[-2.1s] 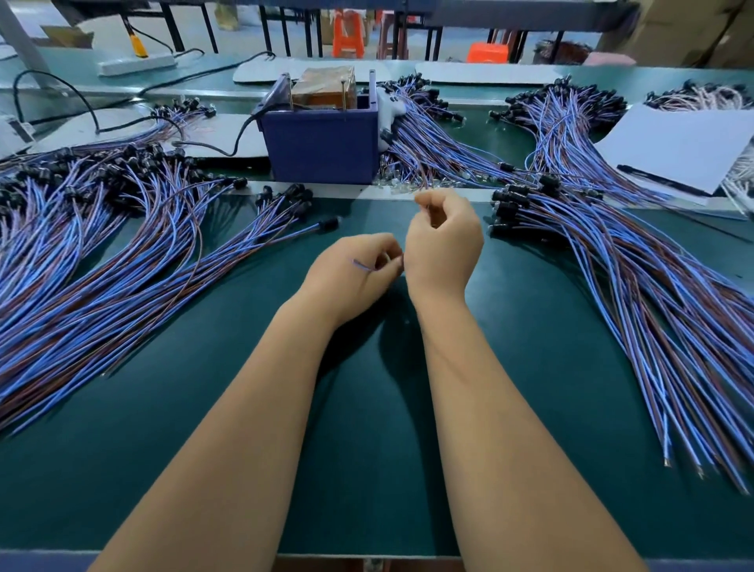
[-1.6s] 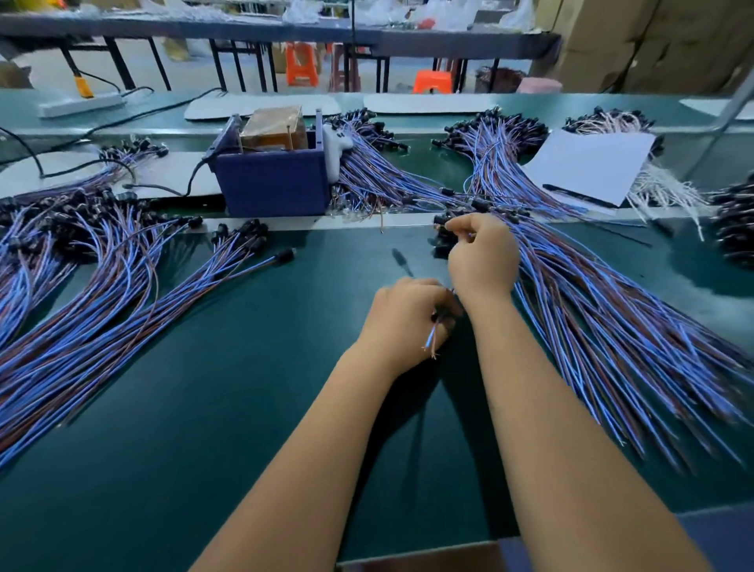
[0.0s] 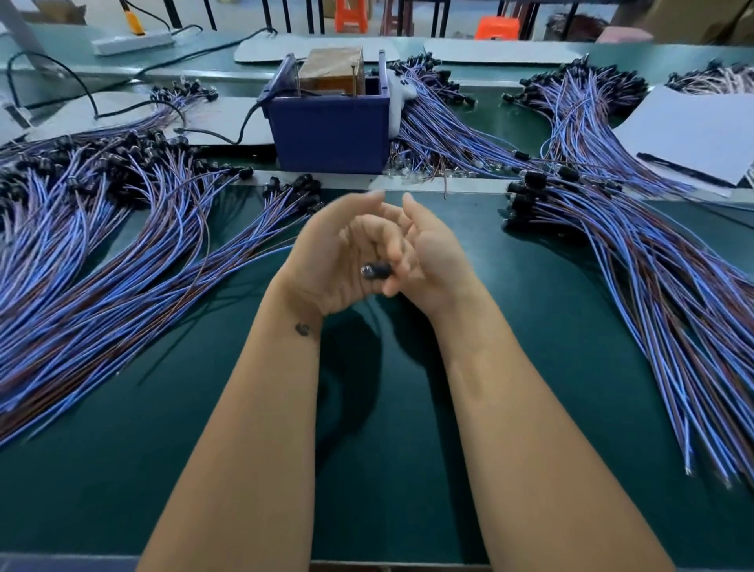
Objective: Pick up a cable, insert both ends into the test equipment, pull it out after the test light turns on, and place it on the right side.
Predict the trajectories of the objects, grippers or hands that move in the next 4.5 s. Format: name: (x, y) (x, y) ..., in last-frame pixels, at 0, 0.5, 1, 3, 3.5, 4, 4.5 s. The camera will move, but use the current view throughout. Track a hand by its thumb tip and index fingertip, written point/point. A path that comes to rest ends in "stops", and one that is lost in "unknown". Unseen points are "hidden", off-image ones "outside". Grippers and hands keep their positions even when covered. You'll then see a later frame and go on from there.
blue and brown cable with black lamp socket: (289, 245) (331, 254) (416, 232) (361, 237) (327, 302) (323, 196) (309, 197)
right hand: (402, 194)/(361, 213) (348, 239)/(340, 244) (407, 200)/(412, 188) (358, 231)/(354, 243) (409, 201)/(397, 198) (393, 195)/(383, 201) (398, 189)/(387, 192)

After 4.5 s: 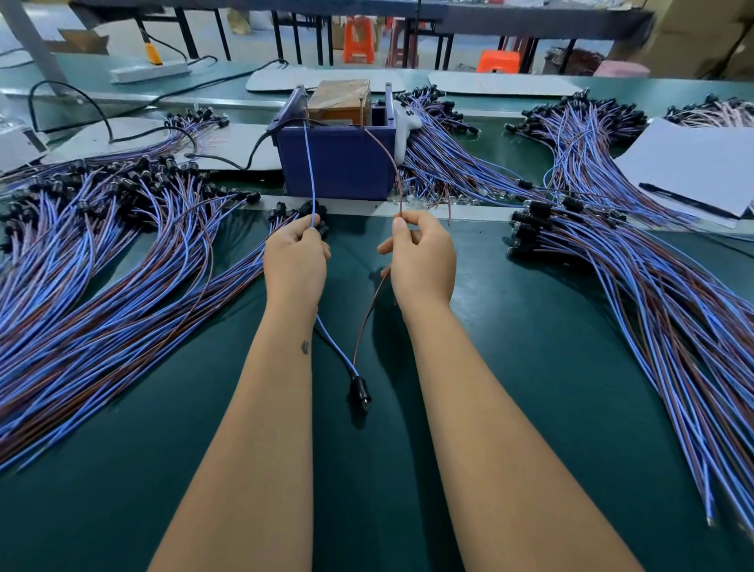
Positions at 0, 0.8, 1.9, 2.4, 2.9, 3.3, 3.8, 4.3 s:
blue and brown cable with black lamp socket: (315, 224) (316, 224) (343, 261) (349, 249) (355, 209) (394, 270) (600, 324) hidden
left hand: (306, 235)/(319, 214) (308, 237)/(322, 216) (340, 226)/(354, 220) (316, 210)/(325, 213) (249, 210)/(266, 214) (341, 231)/(349, 245) (541, 352)/(578, 344) (421, 279)/(453, 265)
right hand: (403, 217)/(392, 221) (398, 220)/(388, 220) (390, 225)/(380, 219) (348, 252)/(352, 266) (431, 215)/(426, 217) (457, 221)/(450, 197) (610, 222)/(563, 201) (462, 216)/(461, 194)

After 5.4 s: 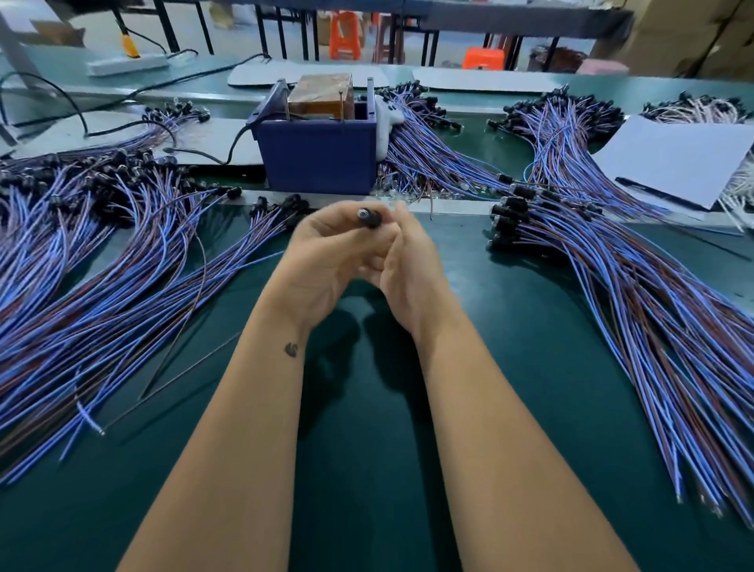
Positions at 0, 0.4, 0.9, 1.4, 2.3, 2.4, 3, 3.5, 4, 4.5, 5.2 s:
blue and brown cable with black lamp socket: (277, 256) (399, 224) (380, 214) (405, 226) (361, 227) (359, 228) (378, 224) (383, 219) (362, 224) (359, 221) (365, 221)
left hand: (386, 235)/(393, 221) (408, 334)/(432, 325) (414, 289)/(429, 274) (423, 349)/(446, 338) (354, 226)/(380, 230) (353, 227)/(378, 232) (312, 221)/(339, 225) (307, 223)/(335, 225) (291, 225)/(318, 221) (282, 229)/(304, 221) (270, 227)/(295, 222)
right hand: (395, 204)/(345, 220) (397, 218)/(392, 214) (403, 213)/(385, 215) (414, 204)/(392, 202) (364, 234)/(361, 228) (362, 237)/(357, 232) (381, 228)/(374, 225) (385, 230)/(381, 226) (366, 227)/(357, 223) (363, 226)/(353, 218) (368, 222)/(357, 215)

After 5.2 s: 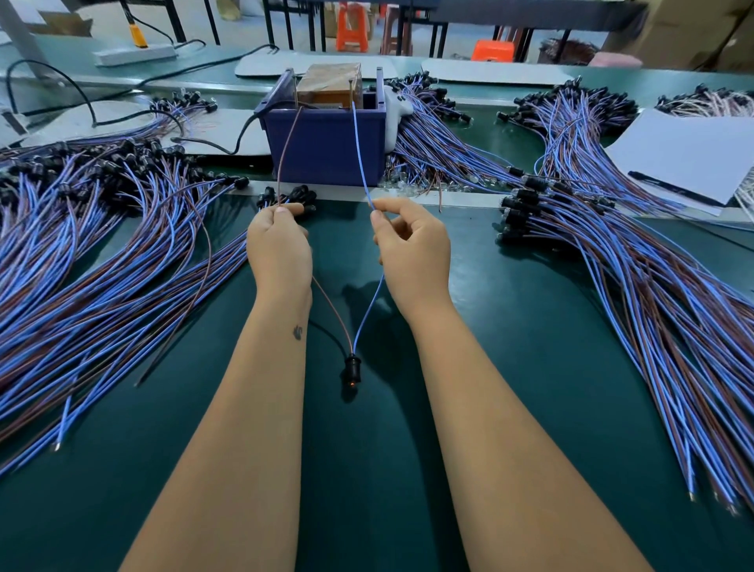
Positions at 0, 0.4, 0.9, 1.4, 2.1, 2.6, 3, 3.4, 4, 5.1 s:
blue and brown cable with black lamp socket: (373, 212) (373, 212) (349, 247) (348, 213) (425, 269) (572, 315) hidden hidden hidden hidden
blue and brown cable with black lamp socket: hidden hidden hidden hidden hidden hidden hidden hidden (228, 237) (367, 251)
left hand: (278, 217)/(303, 212) (278, 218)/(302, 211) (347, 204)/(363, 206) (292, 181)/(300, 176) (424, 263)/(427, 267) (545, 342)/(577, 330) (492, 283)/(507, 274) (287, 245)/(273, 215) (269, 208)/(278, 201) (360, 219)/(373, 222)
right hand: (377, 212)/(366, 205) (377, 212)/(366, 206) (351, 224)/(346, 232) (351, 235)/(343, 250) (470, 216)/(460, 197) (575, 218)/(541, 210) (534, 197)/(518, 186) (375, 240)/(361, 240) (382, 238)/(363, 240) (364, 232)/(357, 237)

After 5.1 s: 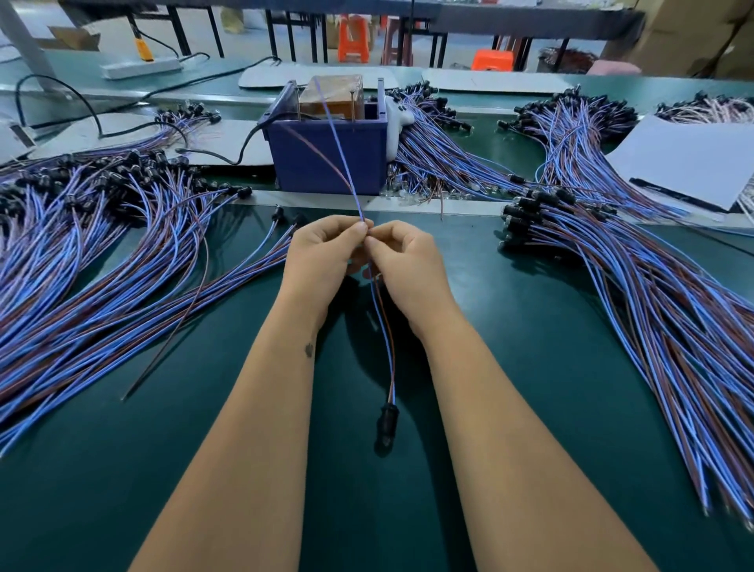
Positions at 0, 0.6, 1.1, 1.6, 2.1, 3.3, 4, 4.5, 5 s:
blue and brown cable with black lamp socket: (370, 259) (382, 263) (381, 262) (382, 260) (382, 257) (343, 238) (425, 277) (587, 321) hidden
left hand: (363, 228)/(375, 231) (312, 220)/(328, 221) (311, 221)/(326, 221) (299, 218)/(312, 217) (304, 217)/(316, 214) (288, 203)/(292, 207) (424, 285)/(428, 291) (534, 345)/(585, 341) (498, 311)/(548, 316)
right hand: (367, 241)/(359, 246) (389, 227)/(381, 231) (387, 224)/(380, 228) (389, 223)/(380, 228) (390, 223)/(380, 226) (352, 253)/(355, 262) (456, 217)/(447, 198) (576, 231)/(541, 213) (569, 218)/(563, 204)

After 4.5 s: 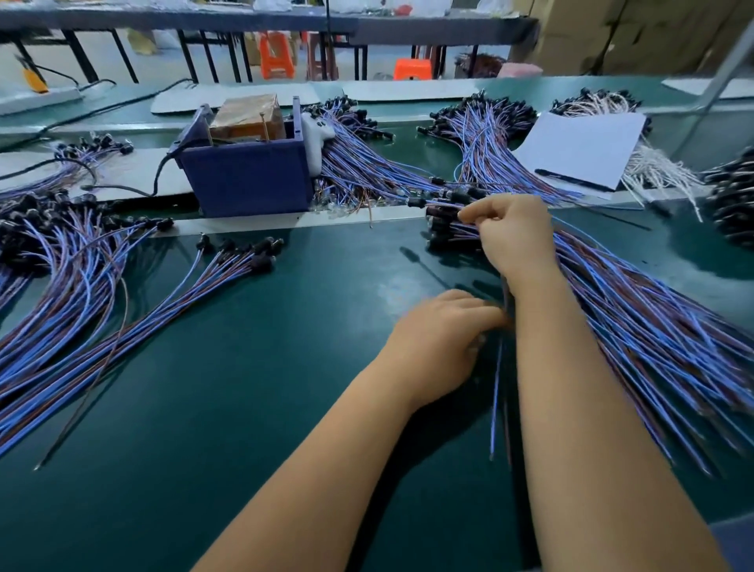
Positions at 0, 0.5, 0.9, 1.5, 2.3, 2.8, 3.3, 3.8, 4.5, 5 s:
blue and brown cable with black lamp socket: hidden hidden hidden (173, 294) (328, 256) (295, 271) (289, 278) (280, 271) (267, 272) (263, 279)
left hand: (463, 334)/(505, 323) (426, 308)/(469, 306) (259, 277)/(263, 246) (255, 241)/(265, 219) (292, 261)/(305, 284) (287, 247)/(299, 246) (256, 246)/(273, 241) (260, 245)/(277, 242) (235, 252)/(253, 245) (220, 256)/(228, 253)
right hand: (487, 224)/(455, 212) (478, 214)/(473, 201) (309, 257)/(295, 251) (306, 249)/(287, 252) (319, 236)/(322, 223) (288, 262)/(283, 263) (311, 248)/(302, 250) (305, 257)/(294, 262) (298, 264)/(291, 272) (296, 264)/(290, 273)

